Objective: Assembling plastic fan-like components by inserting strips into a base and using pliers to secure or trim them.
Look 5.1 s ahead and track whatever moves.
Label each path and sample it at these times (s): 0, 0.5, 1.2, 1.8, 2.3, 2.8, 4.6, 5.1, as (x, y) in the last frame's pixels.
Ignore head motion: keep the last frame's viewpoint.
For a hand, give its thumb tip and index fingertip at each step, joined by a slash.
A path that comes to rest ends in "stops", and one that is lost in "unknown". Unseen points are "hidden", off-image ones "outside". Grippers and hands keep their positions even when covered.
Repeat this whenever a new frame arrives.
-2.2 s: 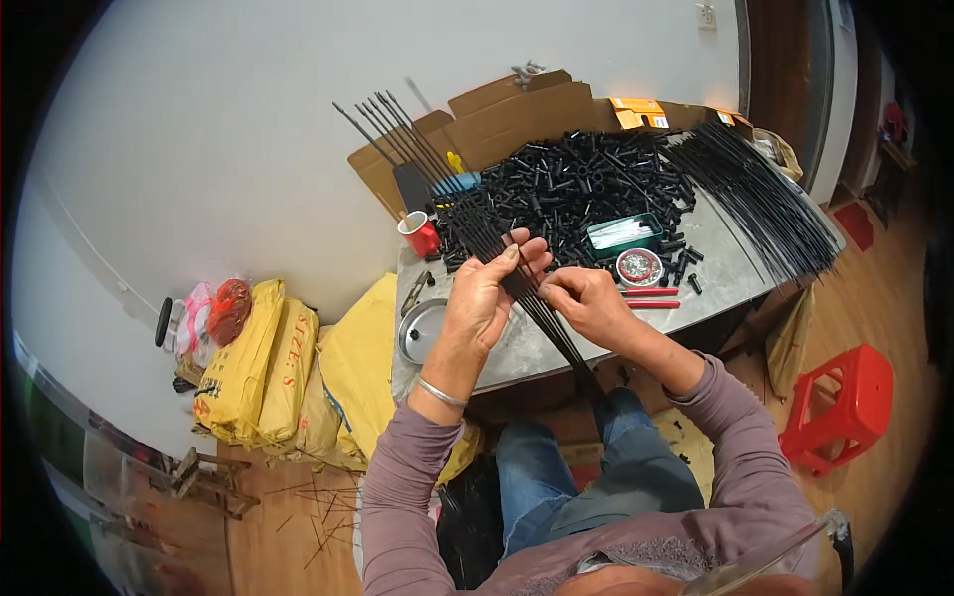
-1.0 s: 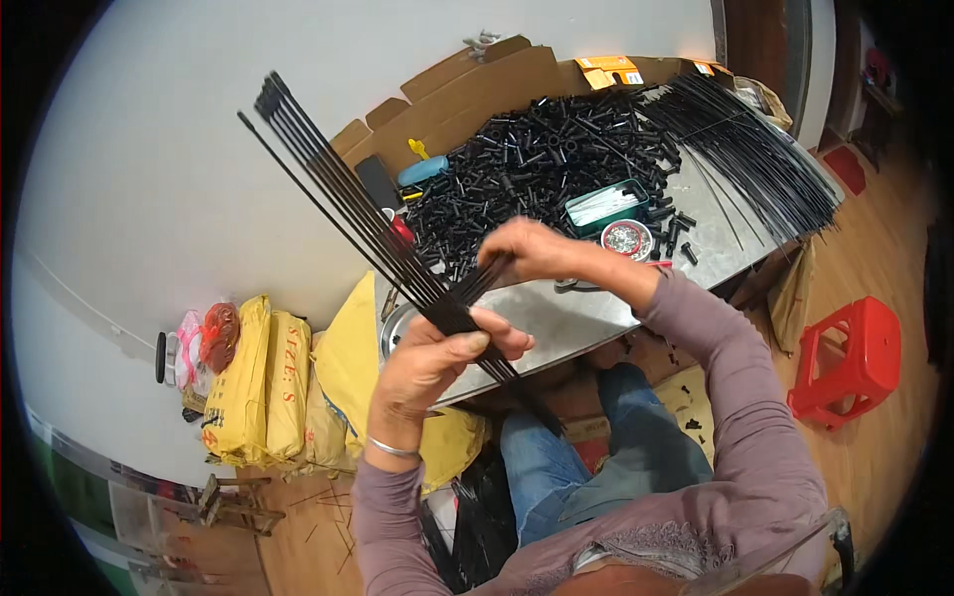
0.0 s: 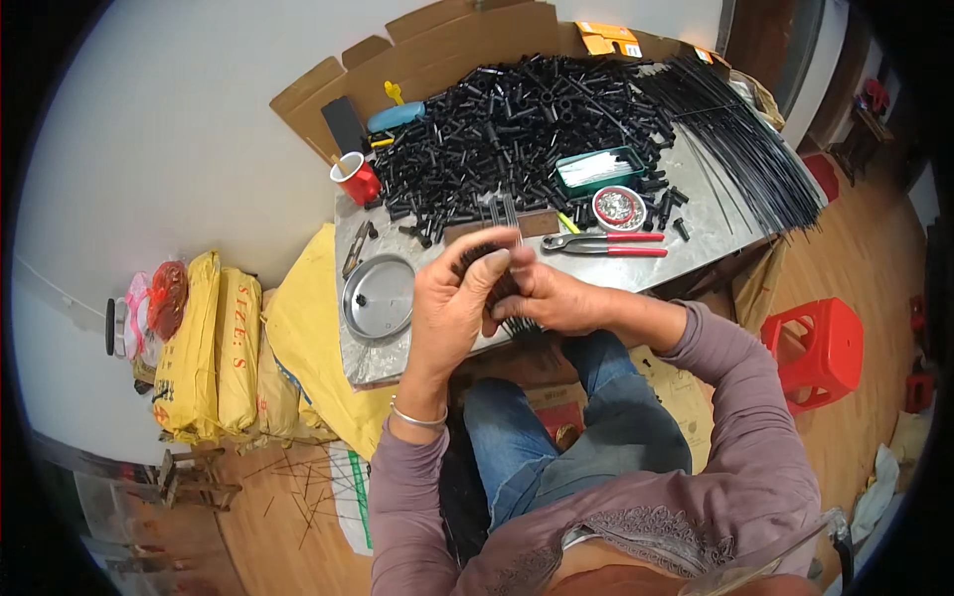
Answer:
bundle of hinged black ribs: (510, 298) (509, 279) (506, 287) (510, 290) (521, 292) (519, 294) (534, 307) (535, 306)
thin silver wire: hidden hidden (519, 237) (529, 239) (537, 238) (520, 238) (494, 237) (509, 167)
left hand: (496, 255)/(509, 237) (513, 251)/(520, 242) (501, 249)/(509, 242) (508, 250)/(515, 242) (536, 255)/(536, 228) (532, 260)/(523, 230) (555, 319)/(543, 267) (557, 331)/(519, 264)
right hand: (494, 316)/(481, 318) (584, 169)/(584, 165) (543, 223)/(546, 216) (545, 242)/(549, 233) (561, 230)/(564, 226) (544, 231)/(546, 224) (491, 251)/(498, 235) (534, 142)/(532, 147)

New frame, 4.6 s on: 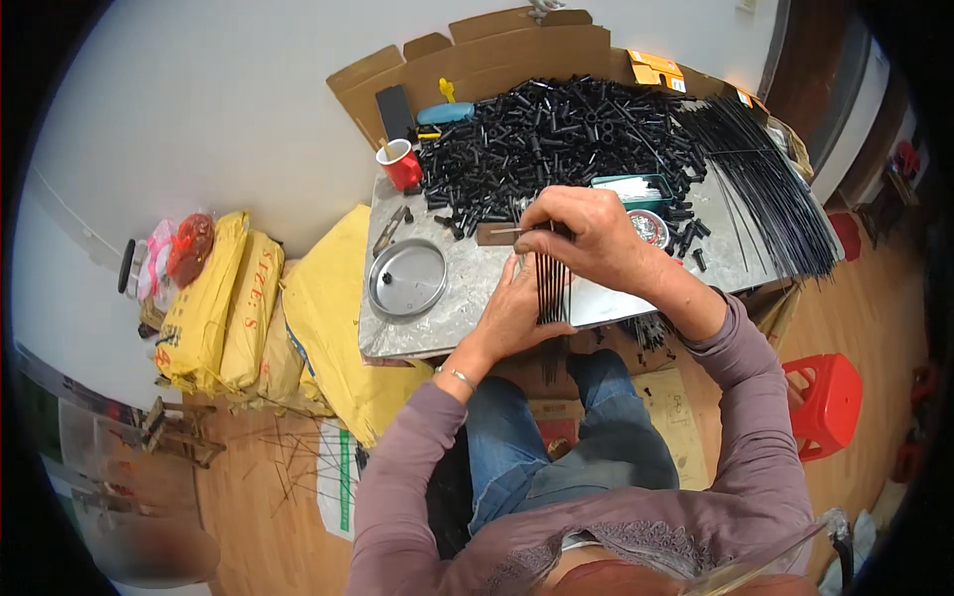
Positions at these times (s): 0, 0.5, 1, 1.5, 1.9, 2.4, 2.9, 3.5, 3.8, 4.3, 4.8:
bundle of hinged black ribs: (553, 305) (552, 310) (559, 329) (552, 337) (549, 338) stops
thin silver wire: (529, 231) (548, 177) (565, 234) (560, 280) (541, 286) (516, 293) (528, 306) (521, 310) (525, 313) (533, 320) (540, 326)
thin silver wire: hidden hidden hidden hidden hidden hidden (601, 172) (554, 223) stops
left hand: (569, 323)/(566, 273) (569, 337)/(543, 268) (575, 358)/(561, 284) (570, 362)/(558, 284) unknown
right hand: (525, 243)/(533, 230) (575, 157)/(572, 161) (584, 202)/(585, 198) (636, 183)/(638, 182) (636, 183)/(639, 179) (614, 188)/(617, 185) (615, 183)/(608, 171) (580, 227)/(571, 223) stops

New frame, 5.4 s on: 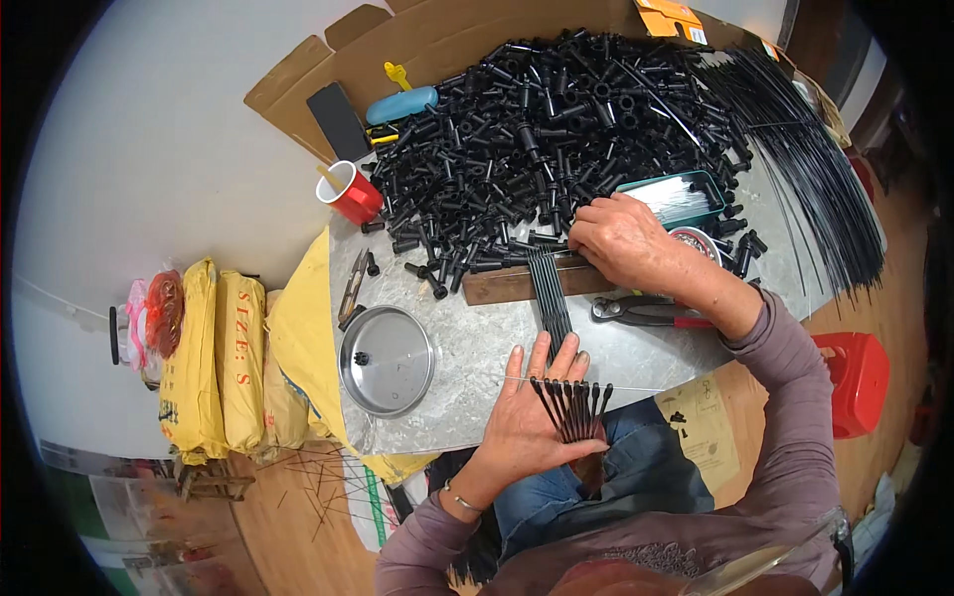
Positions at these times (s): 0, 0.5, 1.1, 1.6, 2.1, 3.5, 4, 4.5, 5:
bundle of hinged black ribs: (575, 428) (575, 429) (570, 430) (569, 433) (572, 437) hidden (579, 449) stops
thin silver wire: (569, 386) (580, 362) (610, 348) (627, 324) (613, 332) hidden (593, 389) (596, 385) (607, 377)
thin silver wire: (560, 249) (555, 249) (553, 251) (563, 246) (565, 246) (562, 267) (561, 267) stops
right hand: (589, 247)/(587, 246) (580, 244)/(577, 243) (572, 244)/(568, 241) (579, 236)/(577, 230) (587, 242)/(587, 241) (619, 254)/(612, 249) (621, 254)/(613, 248) (613, 254)/(604, 249) (581, 235)/(573, 222)

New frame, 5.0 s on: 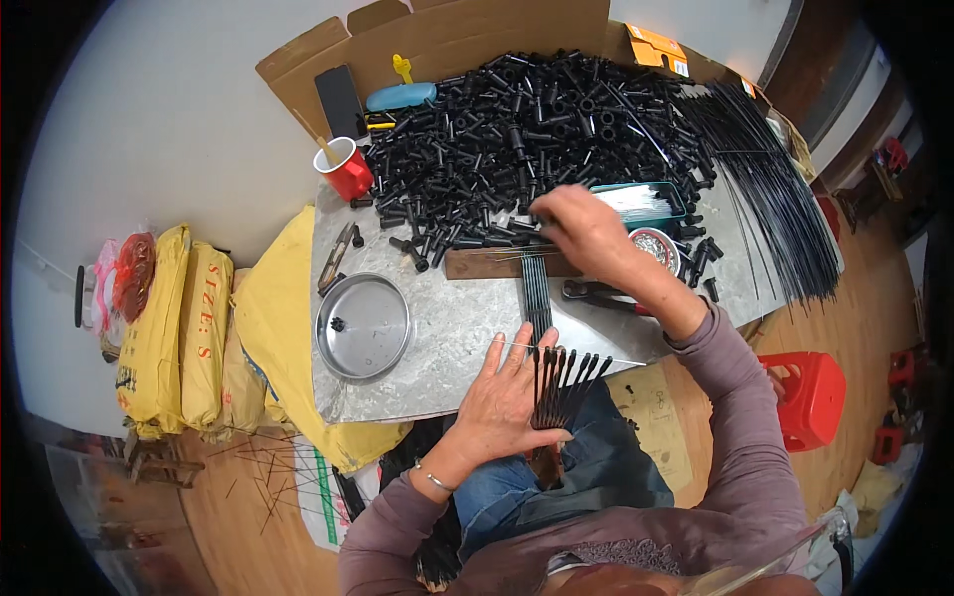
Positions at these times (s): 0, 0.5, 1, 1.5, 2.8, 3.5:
bundle of hinged black ribs: (549, 416) (537, 410) (497, 458) hidden (416, 590) (416, 590)
thin silver wire: (571, 355) (585, 310) hidden hidden hidden hidden
second bundle of black ribs: hidden hidden hidden (507, 540) (521, 423) (604, 494)
left hand: (569, 440)/(557, 353) (558, 429)/(565, 392) (417, 450)/(423, 443) (542, 514)/(539, 520) (550, 439)/(559, 431) (556, 434)/(598, 438)
right hand: (554, 225)/(548, 213) (541, 321)/(520, 300) (532, 466)/(526, 467) (555, 515)/(545, 504) (539, 515)/(539, 500) (712, 425)/(600, 402)

